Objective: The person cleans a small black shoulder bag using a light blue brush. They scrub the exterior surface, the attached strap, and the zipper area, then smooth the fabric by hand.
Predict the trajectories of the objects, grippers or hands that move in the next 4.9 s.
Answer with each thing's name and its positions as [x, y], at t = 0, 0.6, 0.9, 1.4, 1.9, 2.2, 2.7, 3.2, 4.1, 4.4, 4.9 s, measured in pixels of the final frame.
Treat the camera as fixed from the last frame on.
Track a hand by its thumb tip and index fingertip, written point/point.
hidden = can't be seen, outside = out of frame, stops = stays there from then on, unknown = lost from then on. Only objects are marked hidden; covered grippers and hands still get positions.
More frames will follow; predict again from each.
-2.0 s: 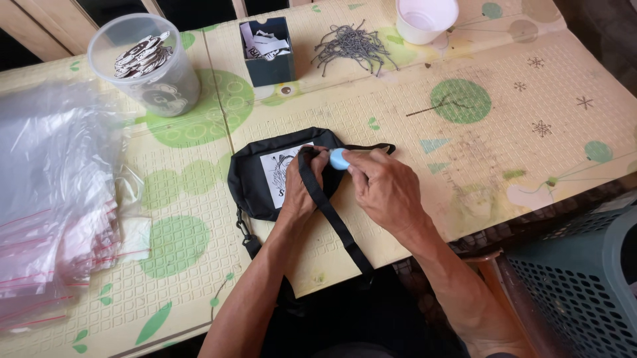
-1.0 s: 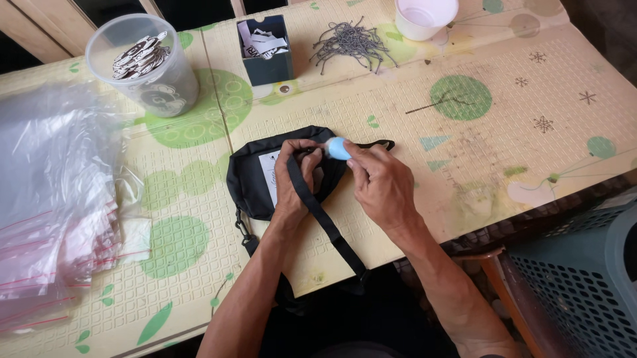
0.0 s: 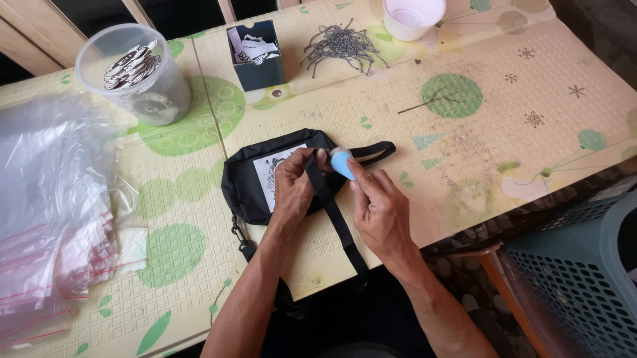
light blue brush: [350, 171] [358, 168] [377, 176] [389, 178] [375, 189] [388, 167] [401, 178] [409, 184] [375, 162] [374, 172] [375, 167]
left hand: [324, 151]/[327, 155] [324, 153]/[328, 157] [347, 170]/[351, 163] [371, 215]/[375, 194] [368, 223]/[374, 201] [371, 225]/[373, 198] [359, 205]/[366, 196] [384, 153]/[370, 147] [367, 140]/[365, 140] stops
right hand: [355, 182]/[346, 160] [363, 178]/[355, 155] [381, 185]/[377, 165] [397, 189]/[382, 173] [383, 193]/[370, 189] [394, 177]/[384, 160] [408, 188]/[404, 166] [410, 196]/[409, 174] [381, 174]/[374, 158] stops

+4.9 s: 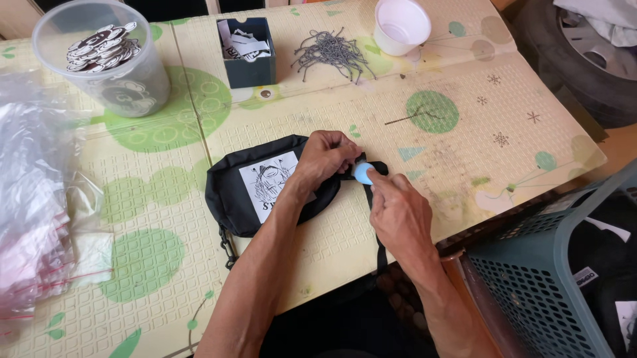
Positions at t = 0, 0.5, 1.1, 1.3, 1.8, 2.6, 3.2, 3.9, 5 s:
light blue brush: [370, 178] [375, 176] [377, 179] [373, 183] [362, 188] [372, 180] [366, 185] [366, 184] [365, 171]
left hand: [358, 150]/[358, 153] [363, 153]/[356, 145] [360, 147]/[347, 144] [360, 148]/[348, 145] [365, 149]/[350, 148] [359, 144]/[361, 139] [368, 167]/[362, 147] [364, 146]/[364, 140] [360, 141]/[362, 139]
right hand: [376, 189]/[366, 173] [379, 185]/[373, 167] [382, 189]/[372, 173] [377, 192]/[367, 178] [366, 198]/[353, 186] [378, 190]/[371, 171] [371, 189]/[362, 171] [370, 190]/[358, 174] [372, 175]/[363, 160]

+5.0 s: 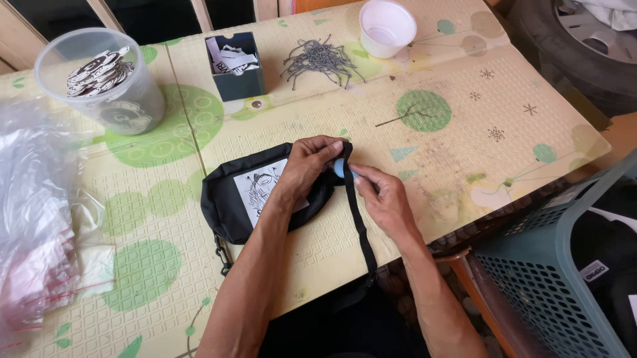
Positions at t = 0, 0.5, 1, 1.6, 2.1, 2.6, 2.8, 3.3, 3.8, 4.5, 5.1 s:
light blue brush: [350, 173] [348, 181] [394, 199] [361, 225] [353, 226] [282, 242] [235, 226] [244, 204] [232, 214] [240, 189] [218, 222]
left hand: [345, 144]/[348, 142] [344, 146]/[343, 138] [377, 163]/[377, 140] [297, 172]/[273, 160] [202, 280]/[191, 260] [208, 267]/[200, 266] [204, 277]/[199, 274] [202, 222]/[202, 220] [203, 216]/[206, 215] [207, 214]/[206, 209] [210, 220]/[206, 210]
right hand: [357, 176]/[348, 162] [353, 189]/[343, 174] [396, 206]/[393, 188] [363, 235]/[358, 215] [355, 236]/[351, 217] [280, 263]/[276, 232] [230, 270]/[231, 220] [239, 224]/[232, 189] [243, 216]/[230, 215] [228, 217]/[234, 185] [231, 218]/[223, 221]

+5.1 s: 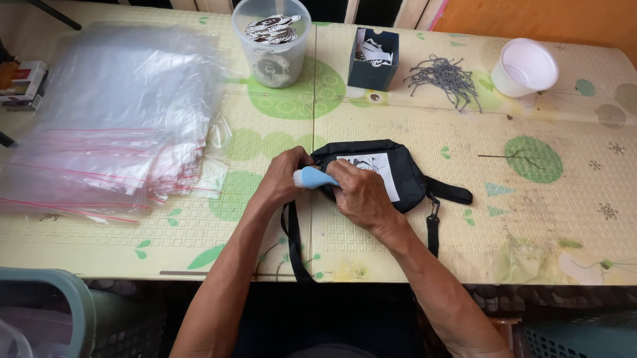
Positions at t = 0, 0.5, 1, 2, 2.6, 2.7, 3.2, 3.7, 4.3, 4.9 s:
light blue brush: [324, 179] [343, 184] [336, 183] [340, 183] [331, 211] [320, 221] [324, 216] [330, 209] [323, 213] [321, 213]
left hand: [316, 176]/[312, 167] [316, 170]/[314, 167] [314, 169]/[313, 170] [317, 172]/[314, 171] [297, 210]/[307, 208] [295, 209]/[307, 210] stops
right hand: [335, 181]/[329, 180] [335, 193]/[346, 172] [340, 185]/[334, 182] [342, 189]/[341, 174] [336, 220]/[331, 212] [323, 230]/[318, 223] [329, 223]/[324, 216] [334, 215]/[329, 205] [331, 215]/[323, 208] [329, 214]/[317, 210]

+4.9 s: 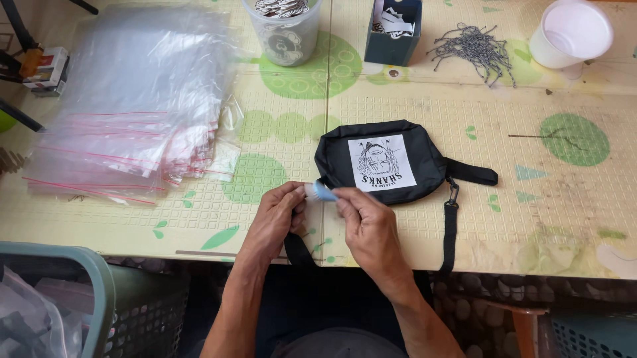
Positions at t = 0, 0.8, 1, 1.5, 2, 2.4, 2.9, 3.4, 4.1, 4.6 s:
light blue brush: [331, 196] [339, 203] [335, 203] [351, 196] [336, 195] [326, 201] [359, 201] [367, 209] [323, 221] [335, 218]
left hand: [302, 189]/[316, 190] [312, 214]/[304, 183] [311, 213]/[304, 186] [324, 216]/[311, 207] [322, 216]/[316, 209] [327, 218]/[307, 216] [306, 208]/[318, 208] [307, 215]/[307, 206] [297, 203]/[302, 221] [303, 209]/[309, 212]
right hand: [339, 197]/[328, 193] [342, 209]/[337, 200] [342, 211]/[333, 205] [353, 203]/[349, 189] [344, 205]/[334, 196] [343, 209]/[327, 206] [367, 214]/[365, 194] [370, 223]/[372, 201] [328, 233]/[323, 216] [344, 229]/[339, 213]

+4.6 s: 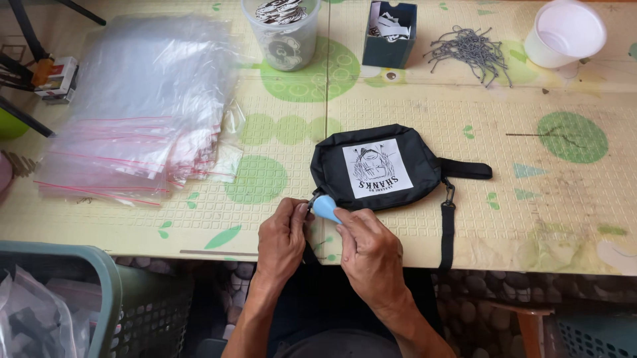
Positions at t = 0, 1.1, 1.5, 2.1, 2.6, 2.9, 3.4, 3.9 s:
light blue brush: [332, 214] [341, 205] [332, 205] [320, 225] [322, 214] [321, 216] [316, 220] [312, 222]
right hand: [342, 225]/[336, 209] [348, 219]/[344, 201] [339, 219]/[335, 200] [327, 233]/[321, 216] [328, 226]/[322, 209] [332, 225]/[321, 214] [329, 231]/[315, 222] [323, 230]/[312, 220]

